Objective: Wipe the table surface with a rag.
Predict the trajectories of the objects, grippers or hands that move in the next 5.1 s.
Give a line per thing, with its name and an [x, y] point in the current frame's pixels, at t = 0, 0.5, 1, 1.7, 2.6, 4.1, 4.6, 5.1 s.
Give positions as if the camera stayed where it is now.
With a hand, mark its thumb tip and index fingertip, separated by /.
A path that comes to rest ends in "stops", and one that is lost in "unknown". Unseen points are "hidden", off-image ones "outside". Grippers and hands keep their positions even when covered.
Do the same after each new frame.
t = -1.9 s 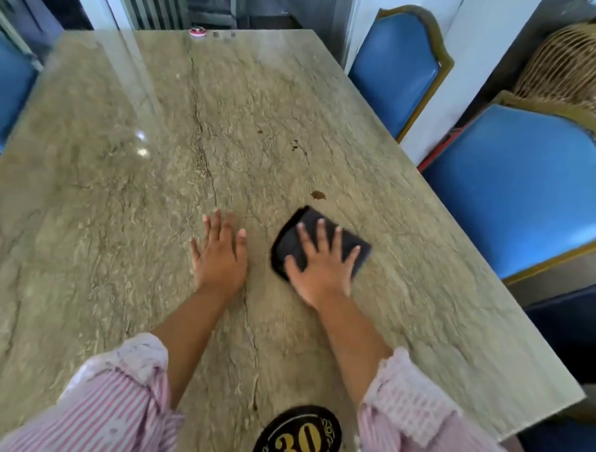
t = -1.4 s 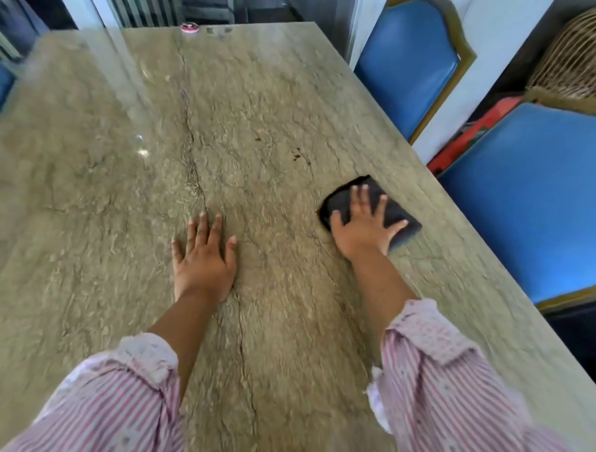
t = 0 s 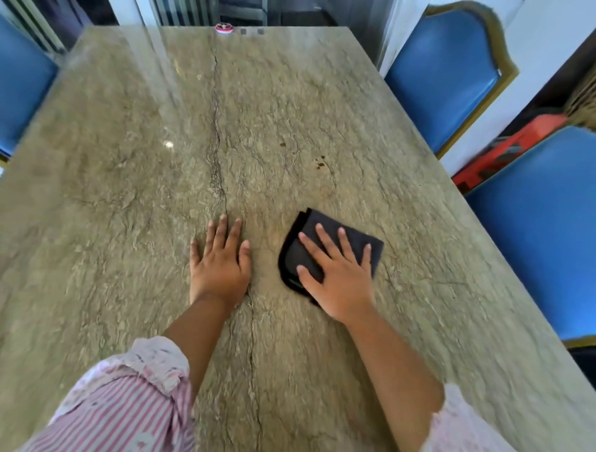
dark folded rag: [329, 253] [319, 220] [302, 189] [317, 189] [301, 185] [322, 184] [381, 293] [440, 339]
left hand: [243, 240]/[234, 213] [244, 238]/[235, 212] [243, 240]/[235, 211] [241, 239]/[233, 207] [235, 238]/[223, 207] [357, 193]/[346, 171] [414, 329]/[414, 289] [482, 388]/[481, 340]
right hand: [299, 263]/[303, 227] [290, 224]/[297, 196] [274, 193]/[280, 169] [290, 193]/[296, 168] [272, 189]/[280, 166] [446, 294]/[467, 268] [498, 343]/[510, 321] [568, 428]/[562, 402]

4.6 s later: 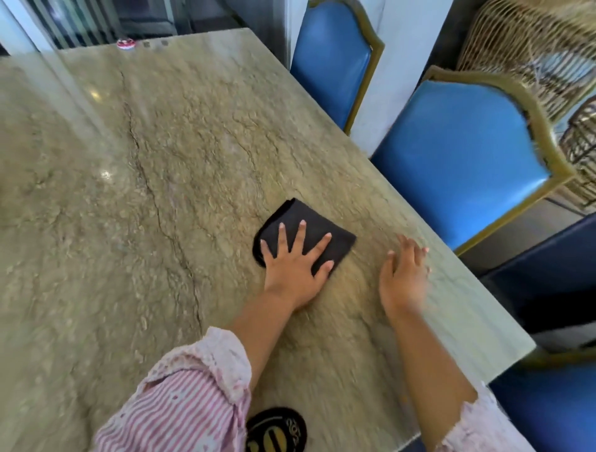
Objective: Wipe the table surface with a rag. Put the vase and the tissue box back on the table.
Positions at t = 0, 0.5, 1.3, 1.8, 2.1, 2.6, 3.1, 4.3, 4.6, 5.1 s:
dark folded rag: [303, 240] [353, 263] outside outside outside outside outside outside stops
left hand: [331, 260]/[328, 230] [387, 288]/[382, 254] outside outside outside outside outside outside outside outside
right hand: [394, 252]/[403, 236] [444, 295]/[443, 281] [128, 425]/[142, 384] outside outside outside outside outside outside outside

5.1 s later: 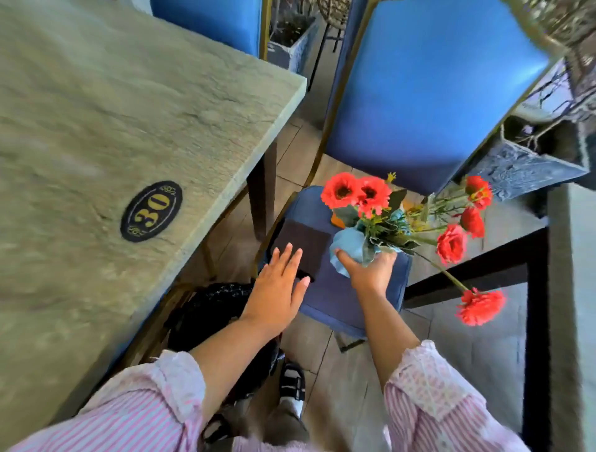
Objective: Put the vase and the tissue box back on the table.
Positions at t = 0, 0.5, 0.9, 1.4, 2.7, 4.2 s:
blue vase with red flowers: [359, 246] [166, 290] outside outside outside outside
left hand: [310, 277]/[300, 246] outside outside unknown
right hand: [338, 251]/[370, 241] [98, 331]/[188, 269] outside outside outside outside

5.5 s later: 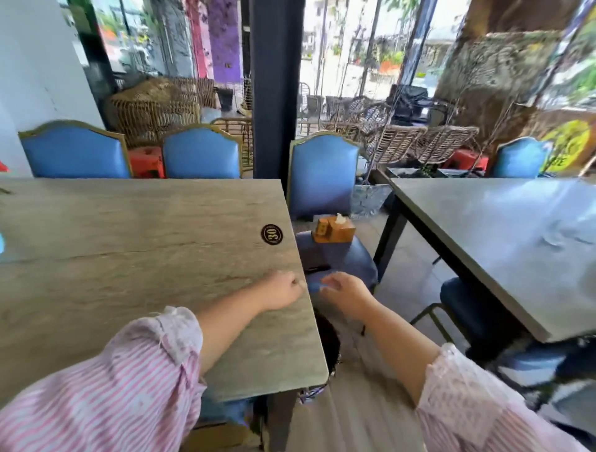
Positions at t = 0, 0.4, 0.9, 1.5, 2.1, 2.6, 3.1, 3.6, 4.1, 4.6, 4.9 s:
wooden tissue box: [333, 229] [333, 229] [333, 229] [333, 229] [335, 229] [340, 218] [355, 208] [340, 246] [232, 273] [91, 271] [53, 252]
left hand: [303, 281]/[292, 288] [354, 260]/[347, 264] [351, 228]/[344, 231] [320, 226]/[317, 234] [315, 233]/[313, 241] [319, 220]/[319, 226] [335, 216]/[324, 219] [323, 265]/[311, 266] [191, 294]/[176, 295] [35, 294]/[36, 293] outside/[0, 282]
right hand: [321, 288]/[324, 282] [359, 264]/[358, 269] [366, 225]/[363, 230] [353, 221]/[354, 225] [347, 221]/[349, 225] [356, 209]/[359, 214] [377, 195]/[375, 202] [364, 228]/[361, 233] [266, 252]/[272, 257] [120, 245]/[142, 252] [83, 232]/[104, 243]

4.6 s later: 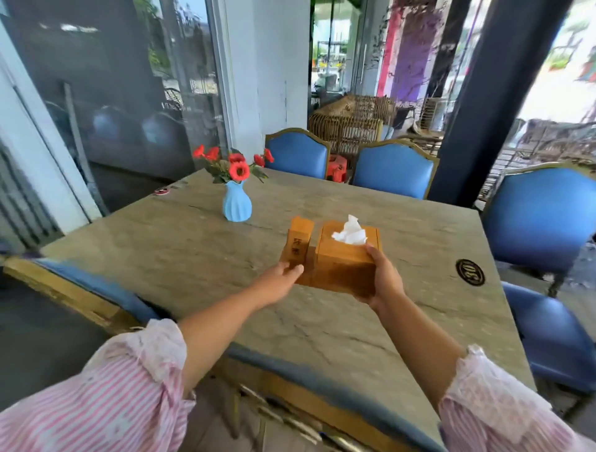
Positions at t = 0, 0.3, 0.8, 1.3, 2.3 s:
wooden tissue box: [333, 256] [298, 230] [292, 219] [296, 220] [299, 221]
left hand: [305, 263]/[294, 260] [267, 242]/[264, 242] [256, 238]/[254, 231] [263, 245]/[262, 233] [269, 240]/[268, 228]
right hand: [364, 242]/[368, 252] [322, 221]/[328, 233] [307, 208]/[318, 220] [312, 207]/[321, 221] [317, 210]/[326, 222]

